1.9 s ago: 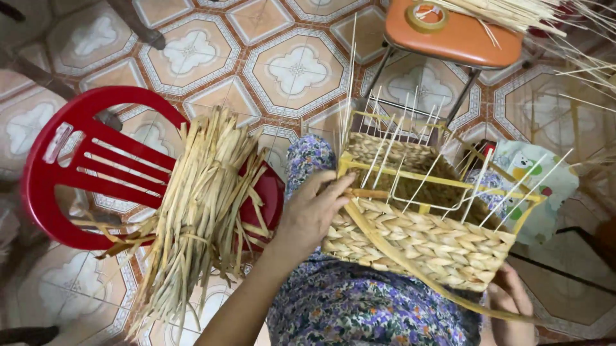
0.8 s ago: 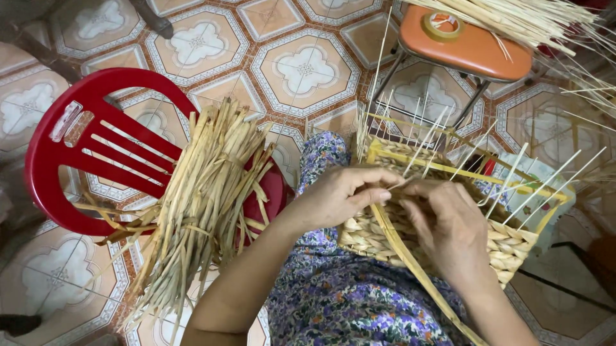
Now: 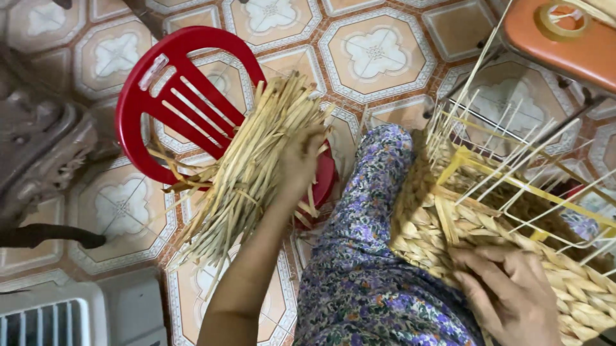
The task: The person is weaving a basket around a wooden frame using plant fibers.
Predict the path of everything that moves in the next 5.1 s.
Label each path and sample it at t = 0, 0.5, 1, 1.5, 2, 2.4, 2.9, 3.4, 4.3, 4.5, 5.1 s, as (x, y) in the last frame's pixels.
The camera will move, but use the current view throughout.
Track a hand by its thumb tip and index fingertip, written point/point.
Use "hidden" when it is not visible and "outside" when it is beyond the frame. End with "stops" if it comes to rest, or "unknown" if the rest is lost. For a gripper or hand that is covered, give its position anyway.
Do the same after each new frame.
woven basket with yellow frame: (510, 226) (505, 227) (513, 222) (532, 222) (544, 237) (540, 233) (548, 235) (546, 231) stops
narrow tapered fiber strand: (462, 264) (461, 269) (463, 268) (467, 271) (482, 284) (474, 273) (478, 274) (480, 274) (473, 274) stops
wide flat fiber strand: hidden (250, 139) (268, 131) (486, 260) (544, 273) (602, 285) (591, 279) (590, 294) (565, 275) (566, 258) (559, 277)
left hand: (317, 139)/(319, 131) (241, 147)/(238, 144) (259, 152)/(263, 153) (405, 257)/(406, 254) (469, 200)/(475, 177) (459, 208)/(455, 201) (460, 214)/(455, 205) (456, 208)/(450, 199) (446, 214)/(446, 204) (449, 214)/(448, 207) (464, 195)/(457, 183)
right hand: (461, 276)/(461, 251) (466, 277)/(460, 259) (489, 261)/(485, 240) (571, 268)/(553, 252) outside (497, 220)/(511, 211) (465, 206)/(481, 194) (473, 221)/(489, 204) (498, 223)/(503, 208) (505, 224)/(513, 213) (470, 239)/(493, 225)

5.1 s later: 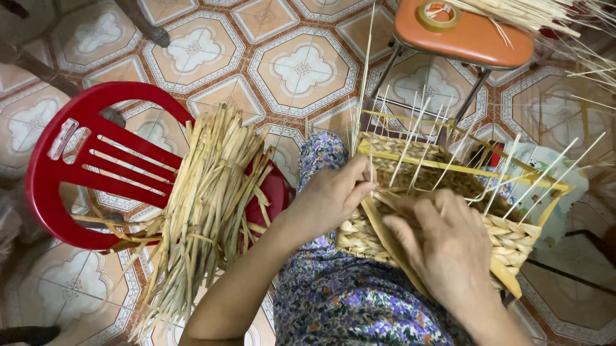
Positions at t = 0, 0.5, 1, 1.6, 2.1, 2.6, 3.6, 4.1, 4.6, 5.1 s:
narrow tapered fiber strand: (397, 252) (492, 198) (501, 186) (448, 211) (523, 235) (546, 241) (436, 266) (437, 264) (525, 250) (522, 188)
wide flat fiber strand: (457, 235) (416, 213) (426, 255) (443, 257) (416, 222) (513, 188) (453, 227) (454, 221) (438, 222) (420, 223)
left hand: (374, 186)/(366, 177) (388, 191)/(387, 182) (384, 182)/(383, 180) (393, 180)/(395, 185) (398, 196)/(400, 188) (397, 197)/(395, 189) (415, 199)/(419, 203) (404, 191)/(406, 187) (421, 219)/(421, 204) (423, 201)/(415, 199)
right hand: (387, 223)/(401, 206) (431, 220)/(431, 204) (432, 203)/(417, 199) (451, 219)/(463, 211) (404, 223)/(412, 207) (434, 215)/(433, 199) (474, 242)/(485, 230) (465, 241)/(476, 229) (478, 250)/(466, 234) (445, 223)/(440, 211)

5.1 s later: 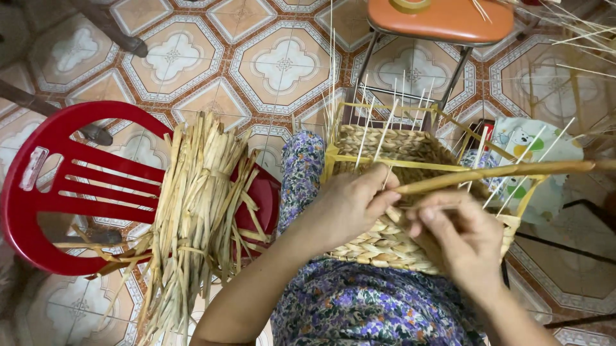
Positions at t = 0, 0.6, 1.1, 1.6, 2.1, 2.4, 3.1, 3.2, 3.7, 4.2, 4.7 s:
woven basket with yellow frame: (414, 194) (417, 194) (416, 194) (415, 191) (404, 188) (406, 183) (400, 182) (401, 183) (402, 176) (412, 184) (413, 191)
narrow tapered fiber strand: (491, 173) (436, 207) (493, 223) (467, 254) (471, 250) (473, 247) (451, 239) (449, 240) (430, 243) (439, 244) (449, 281)
wide flat fiber strand: (397, 216) (441, 252) (439, 243) (500, 236) (429, 234) (446, 222) (423, 249) (416, 250) (433, 178) (437, 202) (464, 209)
left hand: (398, 194)/(390, 192) (399, 190)/(400, 183) (407, 201)/(405, 196) (408, 231)/(413, 219) (399, 228)/(395, 217) (396, 224)/(399, 214) (391, 245)/(385, 231) (389, 249)/(385, 234) (399, 226)/(388, 207) (376, 209)/(370, 197) (436, 229)/(430, 210)
right hand: (422, 214)/(416, 203) (457, 223)/(475, 216) (465, 271)/(466, 241) unknown

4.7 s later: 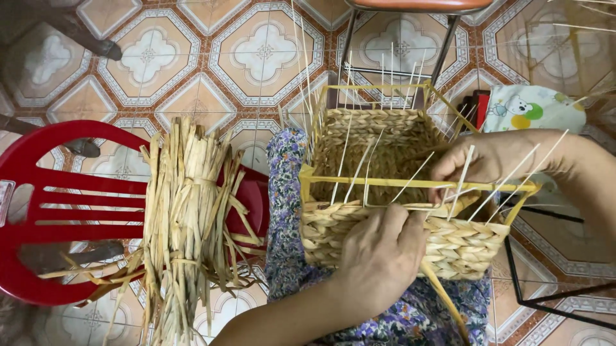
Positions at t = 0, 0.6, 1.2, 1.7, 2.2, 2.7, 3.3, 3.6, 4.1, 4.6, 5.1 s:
woven basket with yellow frame: (399, 192) (400, 201) (398, 205) (393, 202) (404, 208) (404, 204) (405, 207) (400, 200) stops
narrow tapered fiber strand: (441, 293) (463, 299) (449, 292) (450, 269) (450, 269) (450, 269) (450, 269) (475, 275) (491, 306) (477, 246) (517, 251)
wide flat fiber strand: (457, 204) (466, 222) (443, 201) (554, 234) (491, 238) (494, 238) (497, 228) (491, 226) (532, 265) (452, 240) (435, 236)
left hand: (424, 236)/(417, 216) (431, 237)/(457, 214) (404, 236)/(397, 212) (508, 282)/(505, 268) (372, 210)/(363, 193) (363, 201)/(353, 199) (367, 210)/(367, 197) (388, 236)/(432, 227) (406, 219)/(414, 212) (426, 228)/(447, 212) (420, 211)/(428, 204)
right hand: (443, 199)/(432, 205) (446, 187)/(421, 194) outside/(612, 204) (471, 246)/(463, 232) (521, 255)/(507, 244) (531, 258)/(509, 250) (498, 270)/(482, 261) (517, 318)/(489, 301) (434, 216)/(441, 186) (472, 253)/(492, 225) (458, 279)/(471, 253)

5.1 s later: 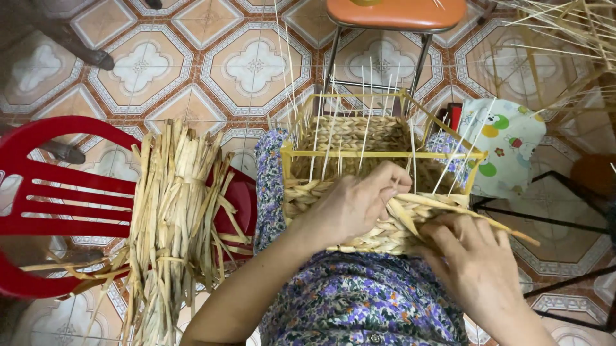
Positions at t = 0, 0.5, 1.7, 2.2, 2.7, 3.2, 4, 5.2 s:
narrow tapered fiber strand: (472, 213) hidden (444, 229) (515, 200) (514, 179) (473, 206) hidden (475, 232)
wide flat fiber strand: (412, 226) (502, 212) (449, 203) (450, 216) (439, 223) (453, 232) (513, 203) (461, 205)
left hand: (393, 189)/(399, 184) (400, 195)/(397, 191) (396, 192)/(387, 185) (427, 208)/(423, 196) (427, 188)/(423, 191) (424, 196)/(418, 183) (433, 197)/(431, 194) (434, 200)/(432, 178)
right hand: (429, 252)/(438, 227) (443, 214)/(432, 189) (478, 219)/(482, 204) (475, 215)/(465, 189) (455, 217)/(462, 201) (485, 221)/(503, 208) (465, 204)/(466, 187) (495, 229)/(500, 197)

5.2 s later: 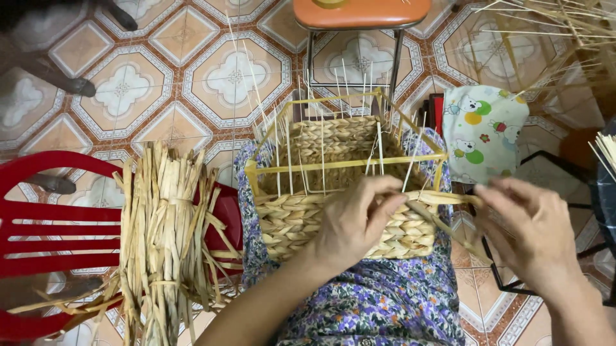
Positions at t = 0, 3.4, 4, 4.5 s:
woven basket with yellow frame: (345, 187) (360, 192) (359, 183) (361, 175)
narrow tapered fiber strand: (448, 231) hidden (484, 176) (477, 169)
wide flat fiber strand: (445, 198) hidden (459, 211) (476, 215)
long dried fiber strand: hidden (136, 196) (504, 231) (475, 182)
left hand: (409, 200)/(403, 178) (136, 234)/(151, 236) (383, 240)/(387, 229) (444, 182)/(434, 183)
right hand: (476, 222)/(477, 190) (476, 219)/(467, 215) (563, 207)/(537, 198) (496, 191)/(494, 177)

